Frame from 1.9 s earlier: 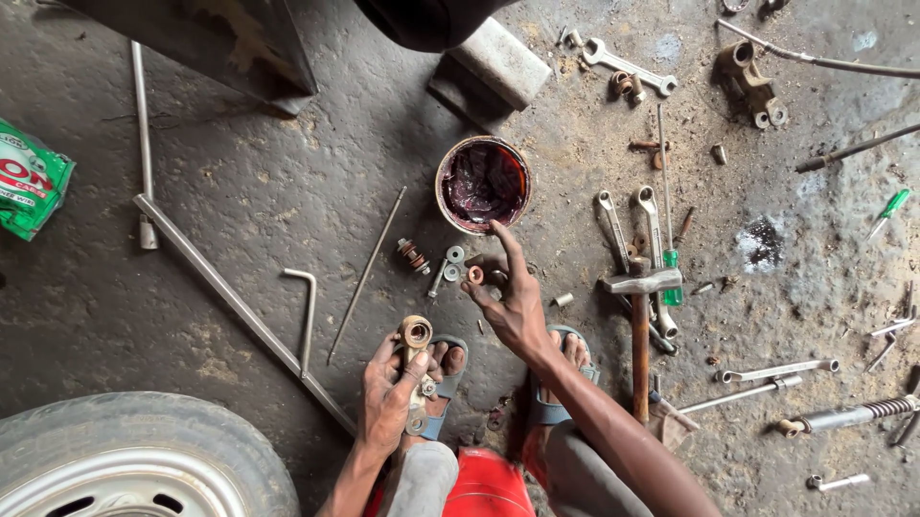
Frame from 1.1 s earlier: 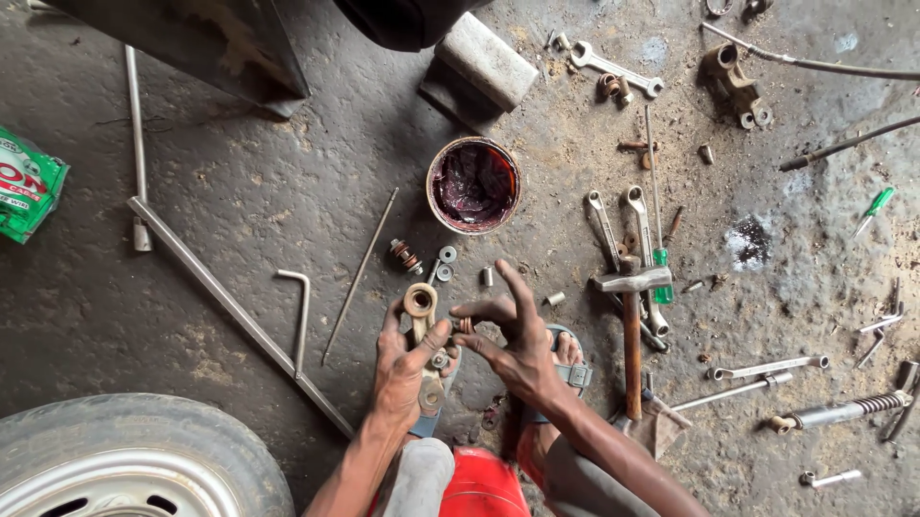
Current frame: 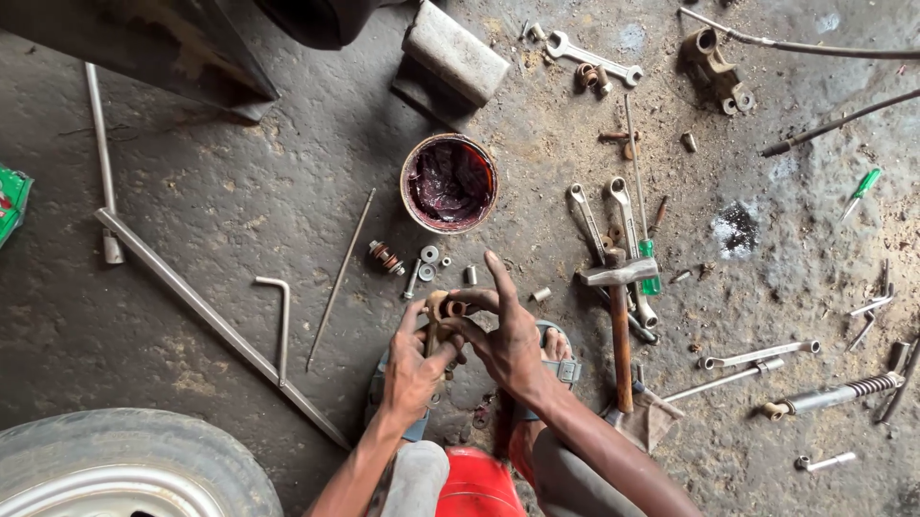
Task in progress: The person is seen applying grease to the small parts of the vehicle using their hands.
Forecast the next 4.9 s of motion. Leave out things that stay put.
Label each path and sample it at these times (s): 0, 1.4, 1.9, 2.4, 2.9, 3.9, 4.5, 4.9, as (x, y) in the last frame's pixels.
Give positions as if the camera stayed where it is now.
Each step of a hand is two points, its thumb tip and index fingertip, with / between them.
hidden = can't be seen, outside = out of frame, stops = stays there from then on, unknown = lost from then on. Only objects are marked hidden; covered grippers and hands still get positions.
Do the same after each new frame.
metal suspension link arm: (438, 335) (452, 337) (415, 340) (429, 323) (435, 333) (453, 329) (445, 353) (440, 367)
copper-coloured bushing: (456, 309) hidden hidden (448, 331) (453, 340) (472, 338) (459, 354) (454, 368)
left hand: (459, 341)/(444, 301) (448, 314)/(454, 298) (438, 342)/(423, 303) (464, 338)/(439, 293) (470, 346)/(445, 303) (486, 345)/(465, 296) (471, 365)/(461, 309) (463, 380)/(459, 322)
right hand: (451, 325)/(495, 255) (458, 348)/(497, 278) (485, 229)/(481, 200) (488, 359)/(449, 291) (521, 340)/(476, 311) (473, 365)/(475, 291) (488, 394)/(469, 328) (513, 331)/(477, 323)

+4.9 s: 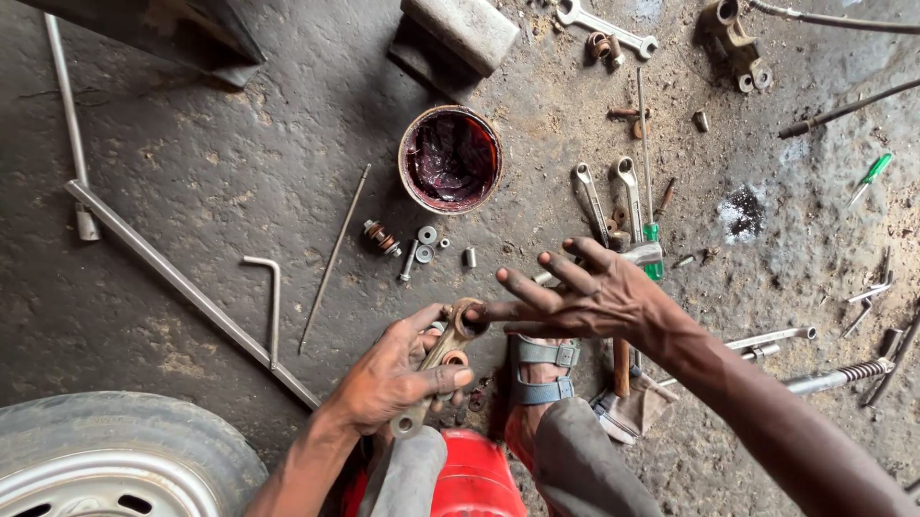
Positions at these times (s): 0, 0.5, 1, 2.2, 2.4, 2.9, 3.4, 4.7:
metal suspension link arm: (440, 359) (435, 334) (434, 326) (442, 365) (453, 358) (465, 349) (467, 361) (494, 306)
copper-coloured bushing: (454, 360) (449, 341) (450, 333) (453, 365) (464, 358) hidden hidden hidden
left hand: (465, 376)/(460, 311) (466, 349)/(440, 293) (469, 337)/(436, 286) (470, 379)/(471, 333) (480, 371)/(470, 332) (492, 374)/(481, 323) (495, 389)/(487, 324) (516, 305)/(515, 285)
right hand: (515, 322)/(480, 315) (503, 394)/(462, 319) (511, 377)/(492, 263) (539, 359)/(503, 324) (508, 378)/(537, 289) (498, 383)/(509, 322) (525, 351)/(576, 308) (519, 293)/(553, 232)

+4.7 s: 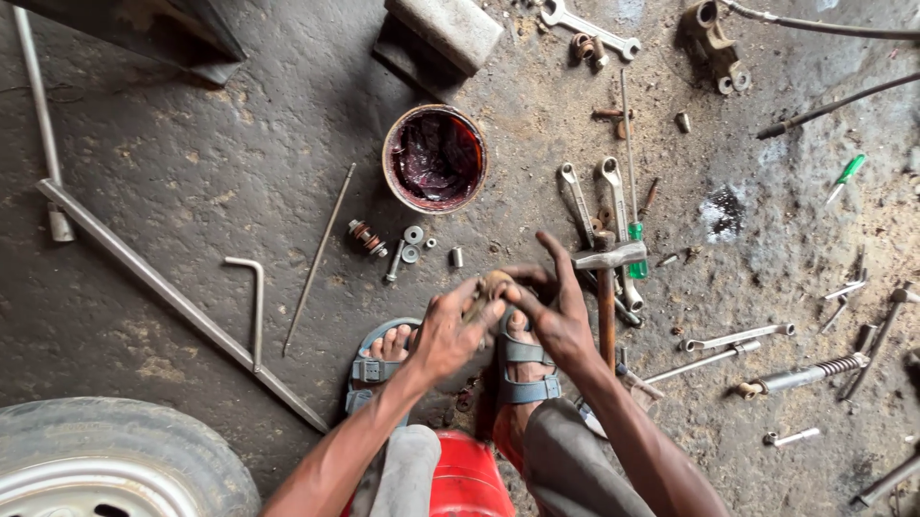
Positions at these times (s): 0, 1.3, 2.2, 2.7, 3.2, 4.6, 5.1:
metal suspension link arm: (480, 304) (455, 66) (449, 70) (449, 70) (457, 58) (469, 80) (476, 152)
copper-coloured bushing: hidden (473, 1) (467, 3) (464, 1) outside (489, 9) hidden
wooden-handled hammer: (605, 299) (655, 224) outside outside hidden hidden (677, 299)
left hand: (501, 303)/(500, 284) (479, 37)/(476, 40) (472, 27)/(472, 4) (468, 27)/(472, 17) (472, 28)/(478, 27) (498, 42)/(497, 48) (534, 82)/(528, 104)
right hand: (504, 291)/(537, 230) (631, 242)/(690, 184) (503, 43)/outside (526, 26)/outside (519, 53)/outside (575, 121)/(677, 47) (582, 273)/(614, 251)

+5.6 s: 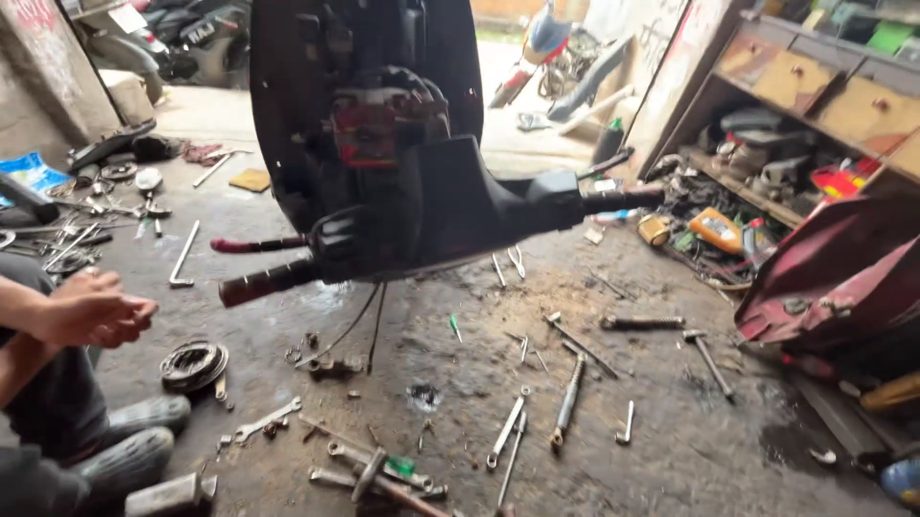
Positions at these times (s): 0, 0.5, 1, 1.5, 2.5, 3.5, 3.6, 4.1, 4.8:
left hand: (141, 296)/(155, 308) outside outside outside outside outside outside outside outside
right hand: (498, 513)/(499, 509) outside/(525, 477) outside/(337, 473) (296, 484)/(266, 441) outside (270, 514)/(261, 501) outside/(262, 498) outside outside

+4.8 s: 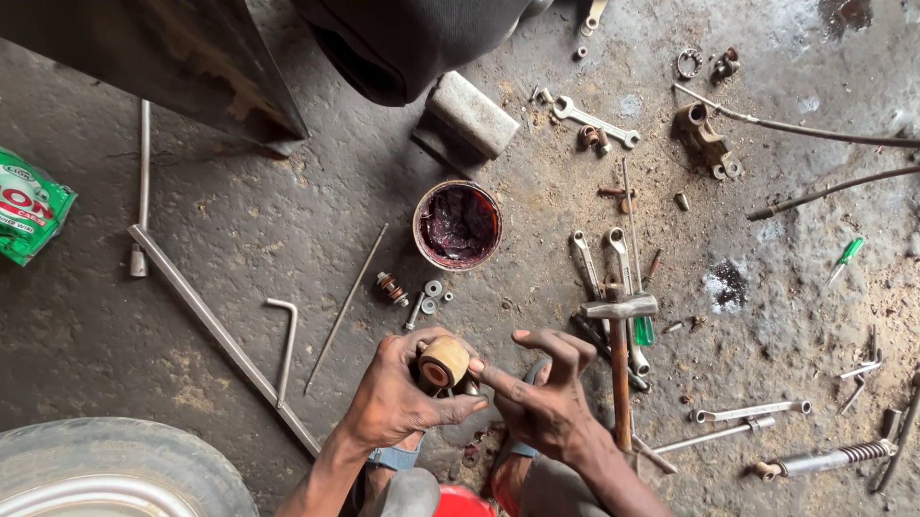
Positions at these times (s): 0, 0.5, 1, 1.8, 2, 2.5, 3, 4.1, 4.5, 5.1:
metal suspension link arm: (443, 373) (458, 380) (443, 372) (461, 369) (470, 371) (476, 378) (477, 371) (476, 374) (468, 377) (473, 293)
copper-coloured bushing: (434, 373) (451, 384) (431, 377) (452, 361) (471, 339) (487, 340) hidden (482, 352) (477, 353) hidden
small steel sleeve: (471, 382) (477, 382) (483, 382) (511, 369) (527, 357) (497, 346) (495, 367) (486, 355) (482, 356) hidden
left hand: (478, 407)/(469, 364) (488, 426)/(480, 377) (497, 419)/(481, 372) (509, 406)/(494, 361) (513, 407)/(488, 344) (482, 397)/(475, 326) (509, 387)/(493, 356) (495, 366)/(493, 356) (494, 368)/(490, 352) (509, 273)/(504, 263)
right hand: (506, 387)/(477, 372) (500, 413)/(484, 405) (491, 431)/(489, 386) (501, 378)/(510, 350) (520, 366)/(520, 346) (490, 361)/(499, 332) (502, 385)/(501, 352) (619, 373)/(645, 359) (606, 374)/(643, 362) (615, 370)/(654, 336)

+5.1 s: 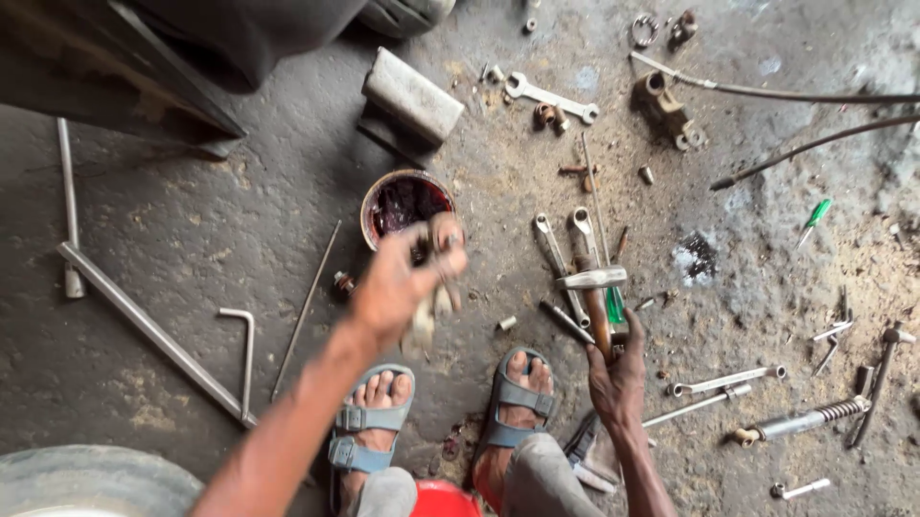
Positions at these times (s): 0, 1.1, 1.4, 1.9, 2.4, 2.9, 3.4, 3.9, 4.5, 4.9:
metal suspension link arm: (433, 284) (423, 132) (423, 132) (430, 135) (424, 138) (414, 141) (418, 225) (438, 346) (445, 340) (435, 156)
copper-coloured bushing: hidden hidden hidden (441, 81) hidden hidden hidden hidden (460, 291) hidden
small steel sleeve: hidden hidden hidden (442, 81) hidden hidden hidden hidden (462, 293) hidden
wooden-handled hammer: (598, 319) (461, 113) (460, 110) (464, 105) (458, 120) (608, 281) (626, 328) stops
left hand: (467, 261)/(464, 251) (445, 98)/(440, 109) (445, 98)/(442, 108) (447, 102)/(443, 118) (448, 101)/(445, 111) (421, 73)/(426, 102) (378, 187)/(444, 194) (422, 283)/(459, 299) (456, 303)/(460, 293) (458, 168)/(436, 134)
right hand: (595, 346)/(632, 310) (462, 144)/(488, 83) (463, 136)/(491, 70) (464, 115)/(487, 56) (458, 131)/(482, 75) (603, 284)/(631, 253) (616, 338)/(662, 319) (609, 335)/(654, 319) stops

